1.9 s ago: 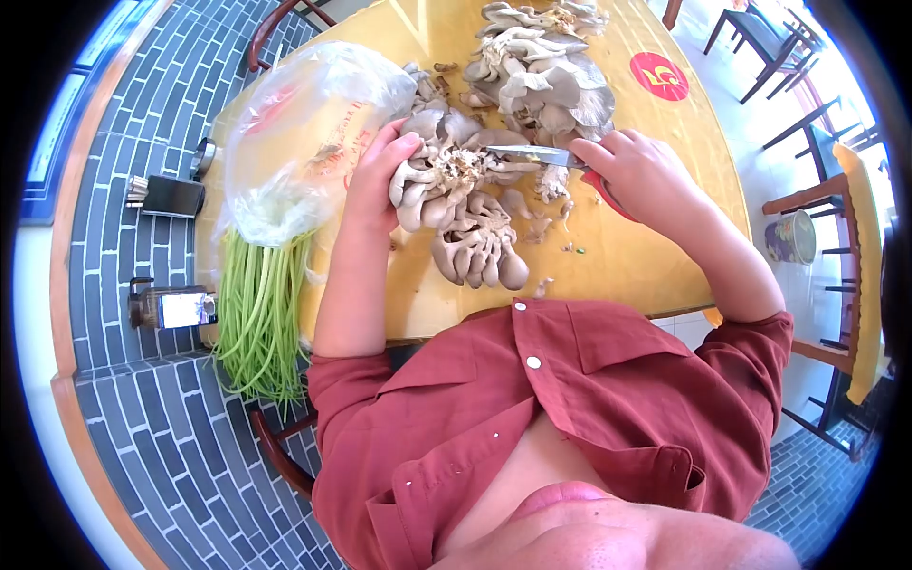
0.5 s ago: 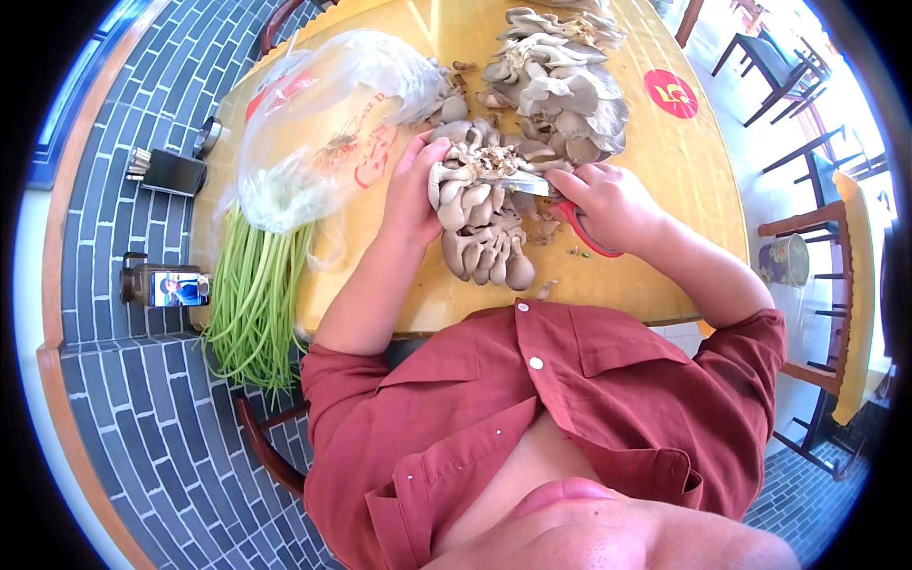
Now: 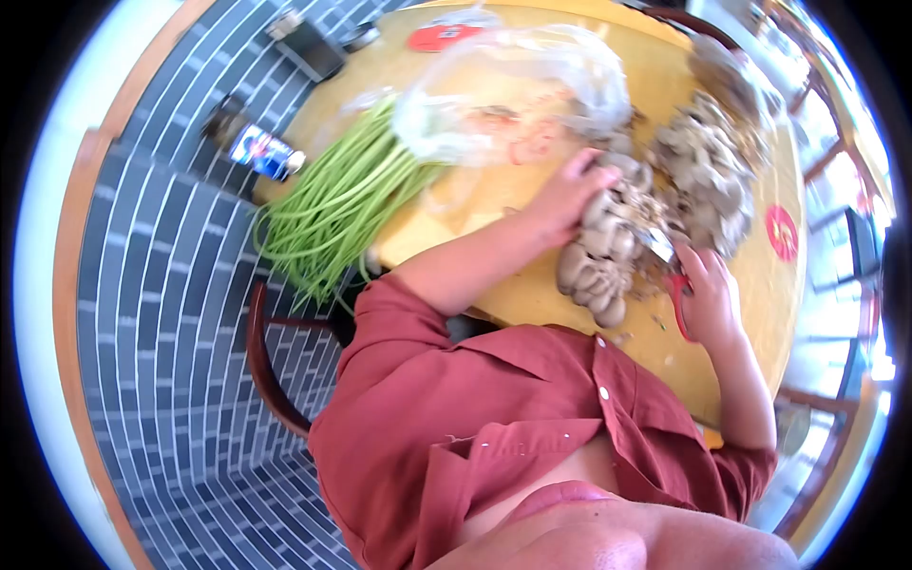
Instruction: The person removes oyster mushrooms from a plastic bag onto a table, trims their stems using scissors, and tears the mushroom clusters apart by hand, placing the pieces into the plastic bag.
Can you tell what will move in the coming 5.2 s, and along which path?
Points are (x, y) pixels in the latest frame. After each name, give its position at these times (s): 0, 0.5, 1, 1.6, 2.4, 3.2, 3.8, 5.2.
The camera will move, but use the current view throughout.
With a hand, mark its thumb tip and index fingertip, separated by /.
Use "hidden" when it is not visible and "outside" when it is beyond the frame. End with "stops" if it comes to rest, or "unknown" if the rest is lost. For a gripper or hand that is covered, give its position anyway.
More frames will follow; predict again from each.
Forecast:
red-handled scissors: (674, 271) (674, 268) (675, 270) (672, 268) (678, 272) (663, 253) (669, 256) (683, 261)
oyster mushroom cluster: (621, 208) (613, 203) (615, 210) (617, 211) (623, 218) (634, 202) (631, 202) (595, 181)
left hand: (616, 171)/(614, 158) (615, 174)/(615, 162) (619, 178)/(628, 162) (625, 186)/(627, 168) (617, 175)/(622, 166) (616, 178)/(607, 155) (624, 188)/(610, 156) (587, 147)/(592, 128)
right hand: (673, 278)/(678, 246) (670, 277)/(678, 246) (676, 279)/(681, 246) (671, 279)/(680, 241) (689, 280)/(686, 251) (652, 268)/(667, 242) (660, 269)/(672, 250) (668, 281)/(679, 255)

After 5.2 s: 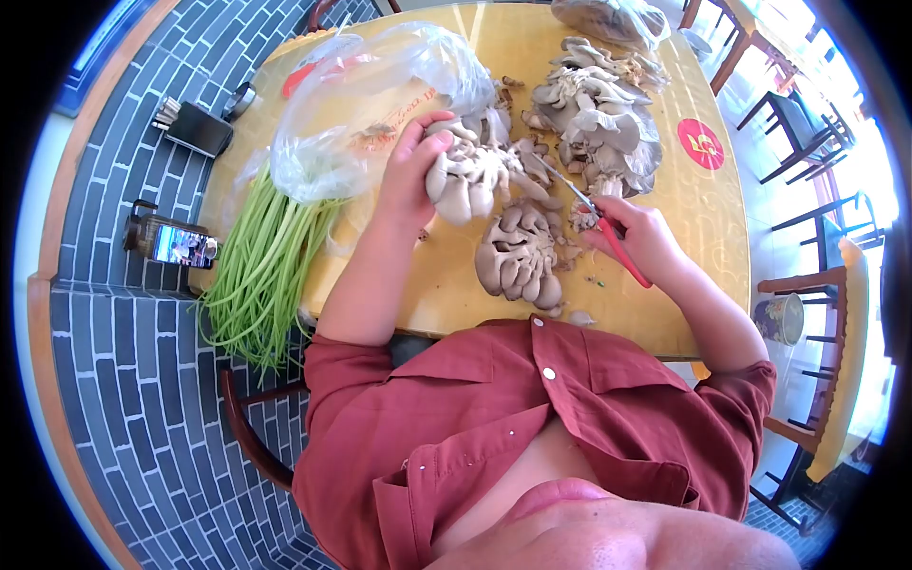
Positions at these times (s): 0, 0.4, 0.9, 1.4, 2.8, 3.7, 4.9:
red-handled scissors: (596, 214) (595, 220) (600, 219) (598, 222) (595, 225) (595, 199) (554, 187)
oyster mushroom cluster: (470, 171) (447, 206) (431, 203) stops
oyster mushroom cluster: (482, 105) (482, 105) (481, 107) (481, 108) (455, 109) (478, 140) (475, 115)
left hand: (452, 141)/(454, 119) (451, 183)/(454, 160) (532, 133)/(538, 115) (496, 102)/(486, 71) (399, 84)/(450, 81) (454, 123)/(479, 107) (464, 136)/(410, 91)
right hand: (585, 240)/(590, 209) (590, 244)/(592, 212) (596, 245)/(596, 209) (593, 249)/(592, 211) (593, 248)/(588, 208) (602, 215)/(596, 179) (529, 199)/(540, 162)

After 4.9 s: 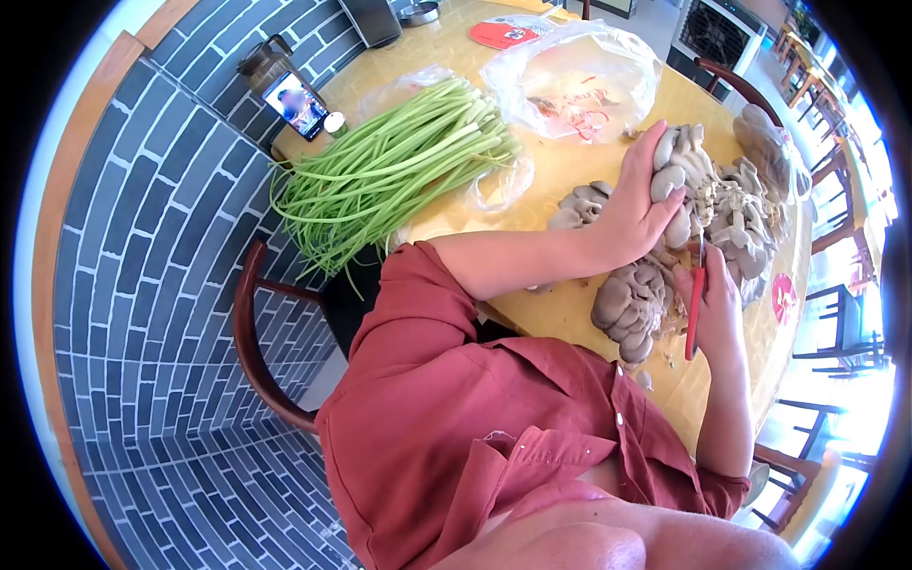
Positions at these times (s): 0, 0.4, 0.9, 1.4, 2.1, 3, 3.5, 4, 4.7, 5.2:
red-handled scissors: (700, 274) (703, 284) (702, 292) (696, 299) (689, 302) (686, 294) (730, 346) (760, 392) (759, 359) (759, 359)
oyster mushroom cluster: (684, 182) (680, 199) (686, 220) (688, 235) (682, 251) (675, 253) (670, 240) (666, 228) (668, 240) (666, 229)
clear plastic bag with red print: (573, 83) (573, 83) (573, 83) (573, 83) (573, 83) (573, 83) (573, 83) (573, 83) (573, 83) (591, 107)
left hand: (677, 195)/(656, 129) (677, 215)/(673, 126) (689, 261)/(686, 181) (692, 267)/(680, 195) (687, 257)/(683, 217) (681, 250)/(678, 222) (682, 240)/(686, 211) (666, 256)/(688, 193) (661, 251)/(681, 202) (654, 248)/(678, 207)
right hand: (679, 271)/(699, 248) (685, 289)/(704, 266) (691, 301)/(711, 288) (684, 302)/(707, 296) (675, 305)/(695, 300) (684, 303)/(693, 285) (715, 356)/(730, 323) (754, 390)/(771, 377) (765, 269)/(763, 239) (639, 135)/(627, 113)

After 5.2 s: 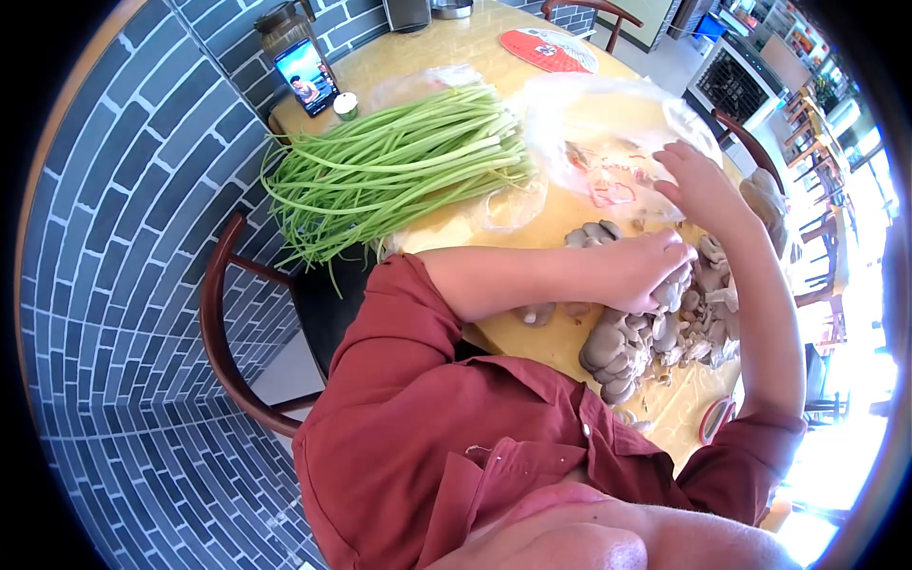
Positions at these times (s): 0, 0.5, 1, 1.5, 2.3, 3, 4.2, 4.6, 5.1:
oyster mushroom cluster: (671, 285) (670, 302) (660, 310) (660, 310) (660, 310) (660, 310) (660, 310) (660, 310) (656, 303)
small oyster mushroom piece: hidden (684, 291) (694, 304) (703, 310) (683, 315) (663, 282) (669, 221) (644, 186) (612, 148)
left hand: (656, 301)/(686, 266) (670, 294)/(685, 279) (668, 300)/(677, 281) (667, 281)/(676, 268) (682, 327)/(685, 310) (680, 291)/(689, 284) (620, 153)/(625, 142) (606, 173)/(608, 170) (645, 295)/(671, 274)
right hand: (662, 187)/(655, 163) (688, 321)/(696, 282) (701, 318)/(708, 300) (707, 321)/(713, 306) (689, 330)/(694, 319) (692, 320)/(696, 306) (683, 208)/(674, 204) (655, 192)/(654, 178) (676, 304)/(679, 279)

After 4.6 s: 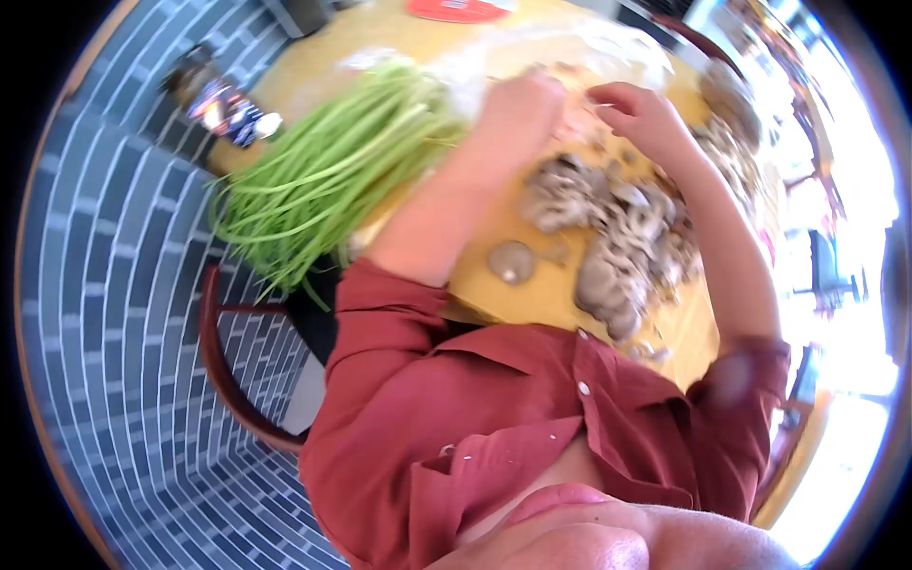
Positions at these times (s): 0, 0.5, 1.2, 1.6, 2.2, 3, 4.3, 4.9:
oyster mushroom cluster: (634, 217) (644, 226) (641, 239) stops
small oyster mushroom piece: (594, 108) (550, 81) stops
oyster mushroom with round gray cap: hidden hidden (656, 163) (657, 177) (661, 190) (677, 195) (661, 170) (660, 213)
left hand: (544, 104)/(546, 101) (623, 219)/(645, 190) (631, 143)/(658, 139) (644, 162)/(659, 152) (639, 171)/(663, 160) (655, 208)/(679, 168) (646, 194)/(652, 172) (654, 245)/(655, 212)
right hand: (603, 109)/(598, 94) (660, 220)/(656, 192) (683, 197)/(685, 189) (672, 225)/(680, 175) (657, 230)/(656, 219) (685, 213)/(683, 193) (721, 231)/(722, 217) (664, 230)/(663, 212)

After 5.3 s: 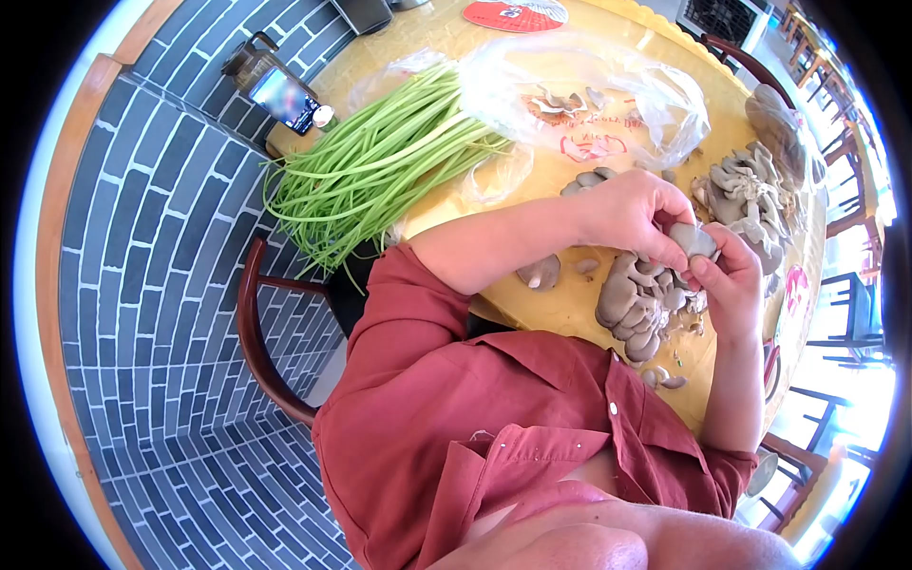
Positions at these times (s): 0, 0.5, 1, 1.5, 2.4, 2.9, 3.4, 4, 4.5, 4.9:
oyster mushroom cluster: (664, 274) (664, 274) (664, 274) (664, 274) (664, 274) (664, 274) (664, 274) (664, 241) (674, 237) (676, 255)
oyster mushroom with round gray cap: (691, 242) (665, 179) (693, 239) (698, 247) (685, 219) (674, 227) (619, 164) (563, 113) stops
left hand: (677, 269)/(682, 246) (654, 186)/(665, 173) (676, 250)/(680, 229) (676, 258)/(679, 243) (691, 236)/(695, 214) (685, 267)/(685, 223) (592, 113)/(574, 77) (649, 259)/(661, 239) (656, 244)/(656, 233) (680, 221)/(678, 223)
right hand: (695, 259)/(692, 241) (787, 257)/(774, 239) (684, 248)/(687, 231) (693, 250)/(693, 233) (695, 245)/(686, 219) (689, 244)/(692, 219) (670, 259)/(672, 237) (688, 251)/(683, 222) (699, 241)/(701, 205) (694, 243)/(696, 223)

